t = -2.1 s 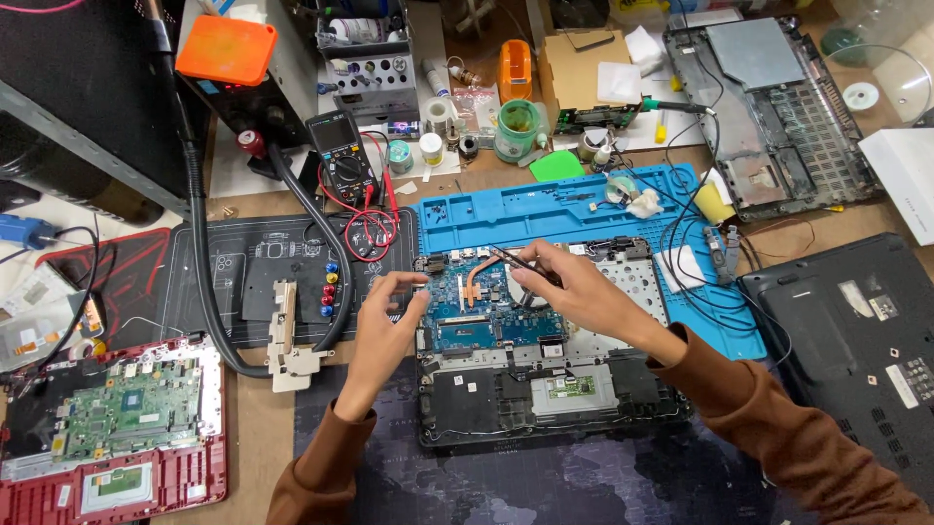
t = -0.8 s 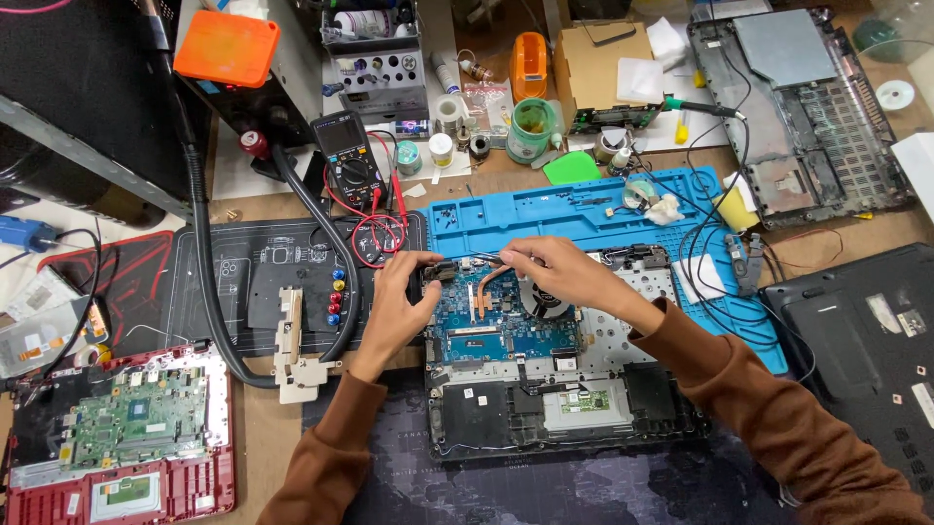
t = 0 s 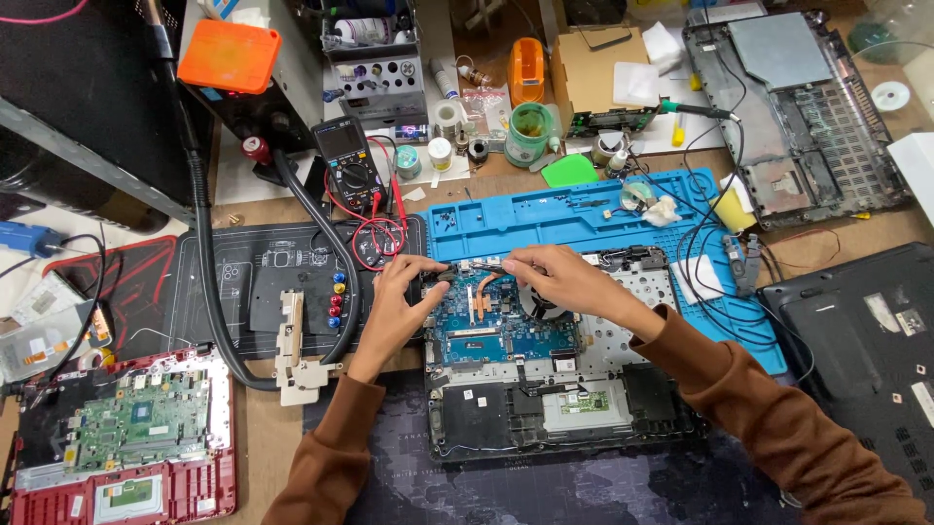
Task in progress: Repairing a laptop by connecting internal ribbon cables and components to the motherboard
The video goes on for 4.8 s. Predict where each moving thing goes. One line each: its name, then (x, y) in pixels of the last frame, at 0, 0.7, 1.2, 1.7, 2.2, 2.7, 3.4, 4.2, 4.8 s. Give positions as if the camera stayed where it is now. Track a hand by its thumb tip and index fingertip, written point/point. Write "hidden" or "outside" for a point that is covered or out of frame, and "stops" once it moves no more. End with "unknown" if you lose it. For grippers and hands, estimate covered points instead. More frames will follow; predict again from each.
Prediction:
metal tweezers: (496, 265) (492, 270) (478, 302) (462, 297) (463, 297) (463, 303) (479, 296) (497, 282) (499, 281)
left hand: (445, 286)/(447, 271) (444, 277)/(449, 272) (442, 268)/(444, 263) (440, 264)/(442, 259) (439, 268)/(443, 261) (441, 274)/(443, 270) stops
right hand: (512, 263)/(516, 288) (502, 269)/(506, 287) (476, 307)/(462, 294) (465, 306)/(443, 279) (464, 304)/(443, 281) (469, 310)/(451, 293) (481, 305)/(461, 287) (493, 294)/(480, 273) (494, 292)/(484, 272)

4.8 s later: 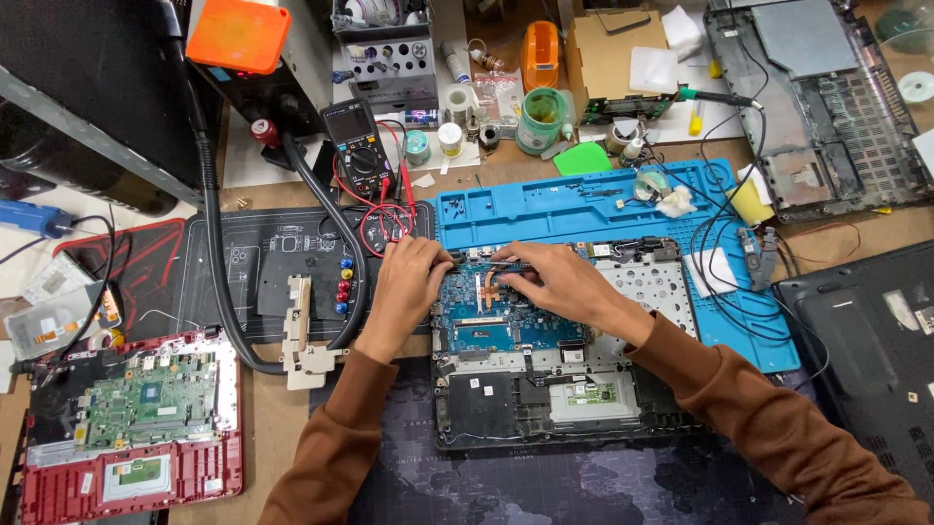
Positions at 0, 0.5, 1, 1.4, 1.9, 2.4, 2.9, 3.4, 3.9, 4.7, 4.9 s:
left hand: (451, 264)/(448, 265) (452, 266)/(449, 267) (451, 265)/(447, 266) (451, 266)/(446, 268) (451, 266)/(447, 266) (451, 267)/(448, 267) (450, 267)/(448, 266) (451, 268)/(449, 268) (446, 268)/(446, 269) (428, 278)/(444, 269) (440, 271)/(448, 269)

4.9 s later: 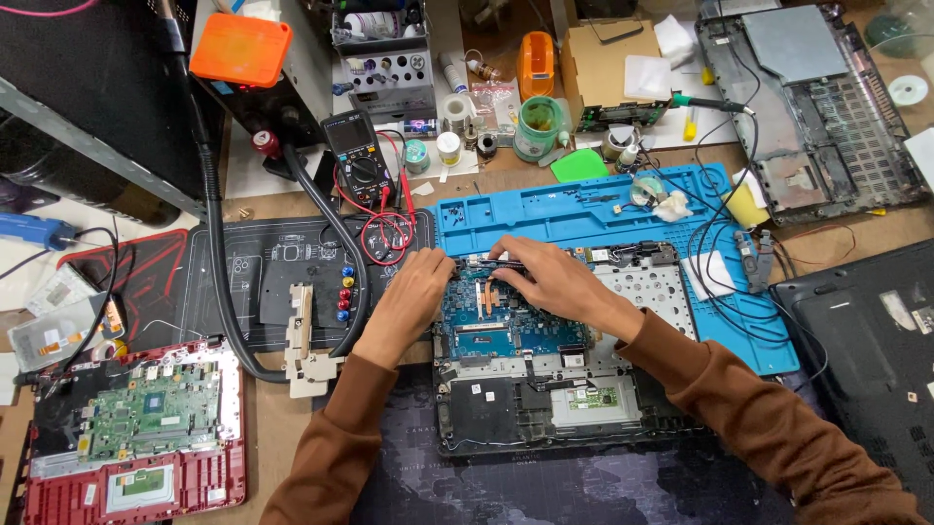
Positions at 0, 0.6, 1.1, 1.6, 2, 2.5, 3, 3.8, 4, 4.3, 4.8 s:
metal tweezers: (504, 264) (502, 266) (501, 266) (501, 265) (499, 266) (488, 282) (465, 261) (460, 262) stops
left hand: (440, 278)/(448, 276) (451, 273)/(449, 280) (454, 277)/(449, 280) (453, 276)/(448, 279) (436, 273)/(449, 280) (438, 283)/(447, 281) (444, 277)/(444, 276) (450, 282)/(446, 261) stops
right hand: (498, 274)/(492, 261) (497, 271)/(489, 261) (497, 272)/(491, 261) (497, 273)/(491, 262) (497, 271)/(491, 262) (486, 289)/(475, 274) (466, 267)/(453, 261) (465, 269)/(445, 256) stops

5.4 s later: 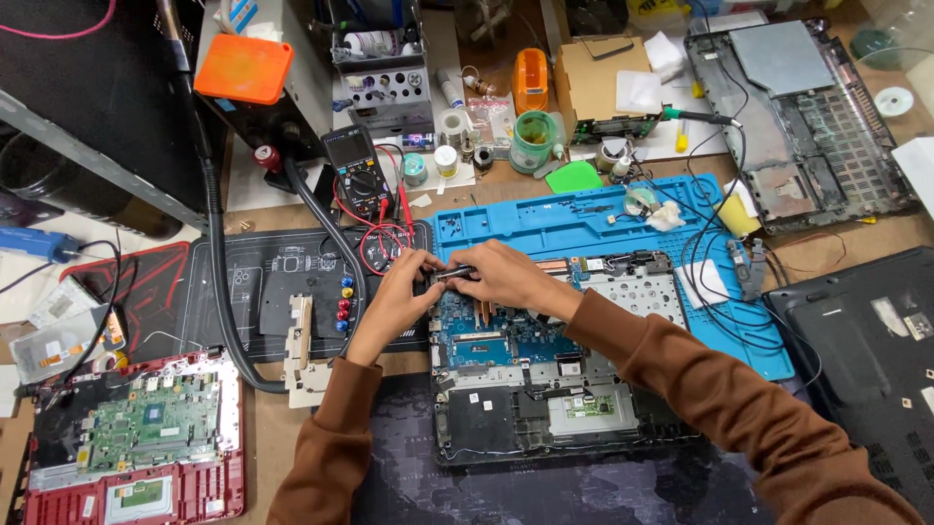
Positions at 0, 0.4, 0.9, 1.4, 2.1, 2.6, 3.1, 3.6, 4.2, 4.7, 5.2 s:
metal tweezers: (452, 273) (447, 272) (446, 271) (448, 267) (447, 270) (447, 269) (450, 279) (456, 296) (467, 317) stops
left hand: (444, 291)/(446, 271) (444, 290)/(444, 270) (443, 290)/(441, 269) (440, 289)/(440, 269) (440, 288)/(440, 267) (440, 289)/(440, 267) (444, 293)/(442, 277) (443, 297)/(443, 294) (436, 308)/(445, 290) stops
right hand: (455, 284)/(449, 280) (455, 287)/(458, 277) (455, 285)/(459, 281) (459, 281)/(461, 280) (455, 280)/(458, 279) (456, 281)/(459, 278) (462, 286)/(434, 253) (466, 293)/(449, 286) (479, 310)/(454, 292) stops

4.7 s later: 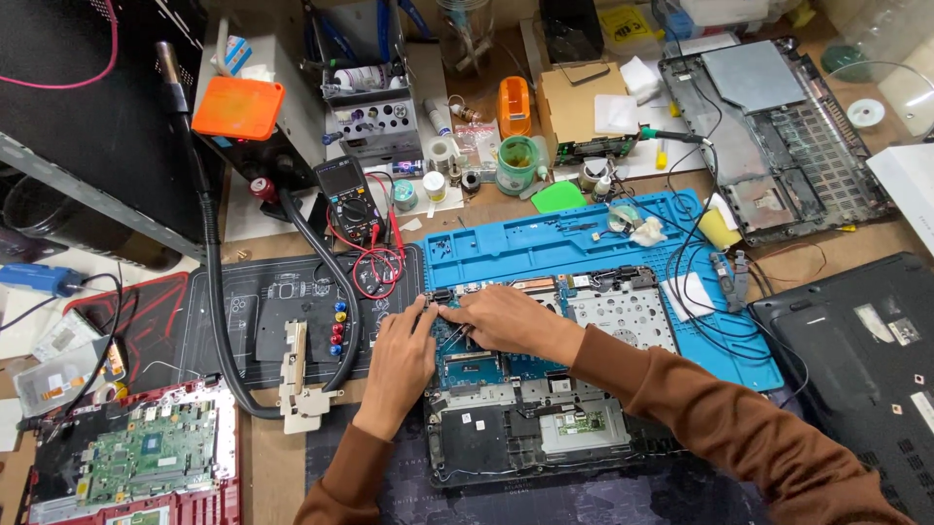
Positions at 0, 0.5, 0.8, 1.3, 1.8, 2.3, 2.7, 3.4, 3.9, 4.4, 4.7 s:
metal tweezers: (457, 334) (456, 336) (455, 337) (453, 334) (452, 331) (452, 333) (453, 335) (450, 332) (456, 318) (458, 285) (451, 270)
left hand: (426, 333)/(436, 308) (427, 334)/(435, 308) (425, 336)/(436, 308) (426, 337)/(436, 310) (426, 336)/(436, 311) (426, 339)/(437, 312) (424, 340)/(436, 306) (422, 338)/(437, 313) (410, 333)/(435, 317) (405, 302)/(429, 288) (407, 268)/(432, 255)
right hand: (469, 326)/(445, 313) (469, 326)/(444, 314) (467, 327)/(442, 315) (466, 327)/(440, 316) (464, 326)/(442, 316) (464, 328)/(444, 318) (466, 328)/(443, 320) (466, 328)/(444, 317) (468, 325)/(443, 307) (451, 295)/(442, 282) (447, 277)/(443, 271)

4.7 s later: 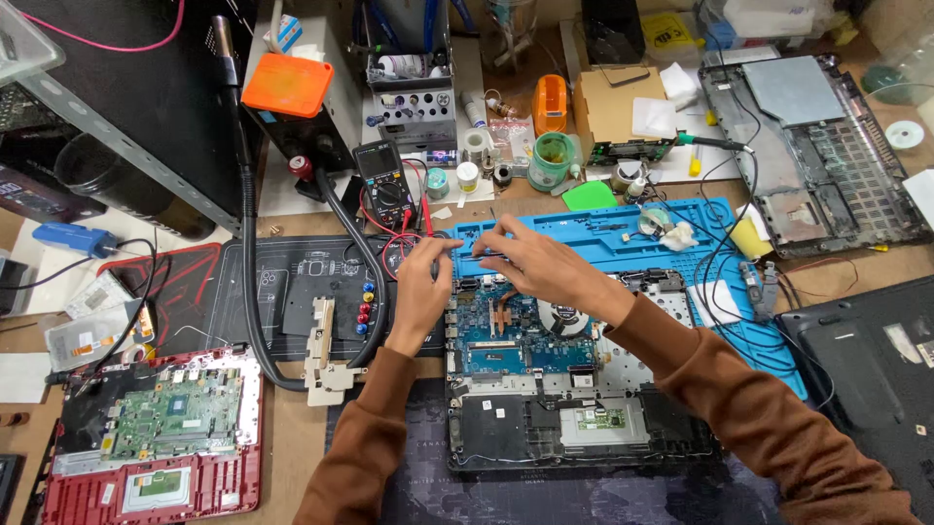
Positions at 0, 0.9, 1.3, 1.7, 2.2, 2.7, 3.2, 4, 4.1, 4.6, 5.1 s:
metal tweezers: (486, 257) (456, 109) (431, 101) (430, 97) hidden hidden hidden hidden hidden hidden hidden
left hand: (440, 254)/(465, 242) (437, 225)/(444, 211) (430, 224)/(439, 208) (430, 223)/(440, 208) (430, 224)/(440, 209) (434, 225)/(442, 212) (441, 228)/(450, 222) (448, 295)/(453, 284) stops
right hand: (482, 263)/(478, 258) (442, 116)/(445, 107) (430, 102)/(432, 99) (424, 99)/(429, 90) (429, 109)/(435, 104) (448, 122)/(433, 87) (502, 229)/(507, 222) (593, 302)/(587, 280) stops

